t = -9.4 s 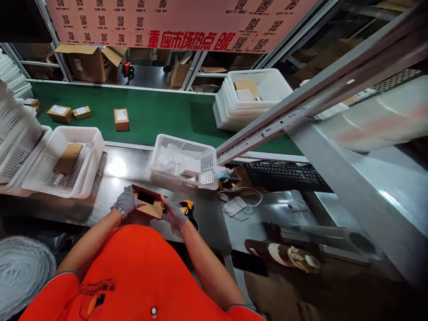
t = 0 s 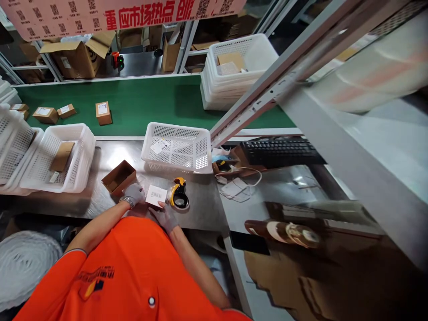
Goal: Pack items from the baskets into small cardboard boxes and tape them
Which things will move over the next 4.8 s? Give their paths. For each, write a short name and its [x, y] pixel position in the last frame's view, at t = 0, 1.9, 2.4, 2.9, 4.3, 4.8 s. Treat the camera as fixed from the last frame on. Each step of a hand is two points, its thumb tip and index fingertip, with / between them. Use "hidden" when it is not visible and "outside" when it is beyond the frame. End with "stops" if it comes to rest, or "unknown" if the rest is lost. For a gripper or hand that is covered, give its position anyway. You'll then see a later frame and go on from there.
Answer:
small white product box: [156, 195] [145, 191] [153, 206] [157, 209] hidden [168, 203]
clear bubble wrap bag: [142, 185] [144, 185] [148, 187] [155, 190] [153, 200] [151, 199]
left hand: [142, 190]/[143, 192] [142, 194]/[141, 195] [146, 206]/[145, 197] [146, 204]/[148, 203] [149, 206]/[147, 207] [146, 196]/[146, 203]
right hand: [156, 203]/[156, 200] [150, 186]/[151, 177] [153, 212]/[154, 197] [159, 216]/[164, 201] unknown

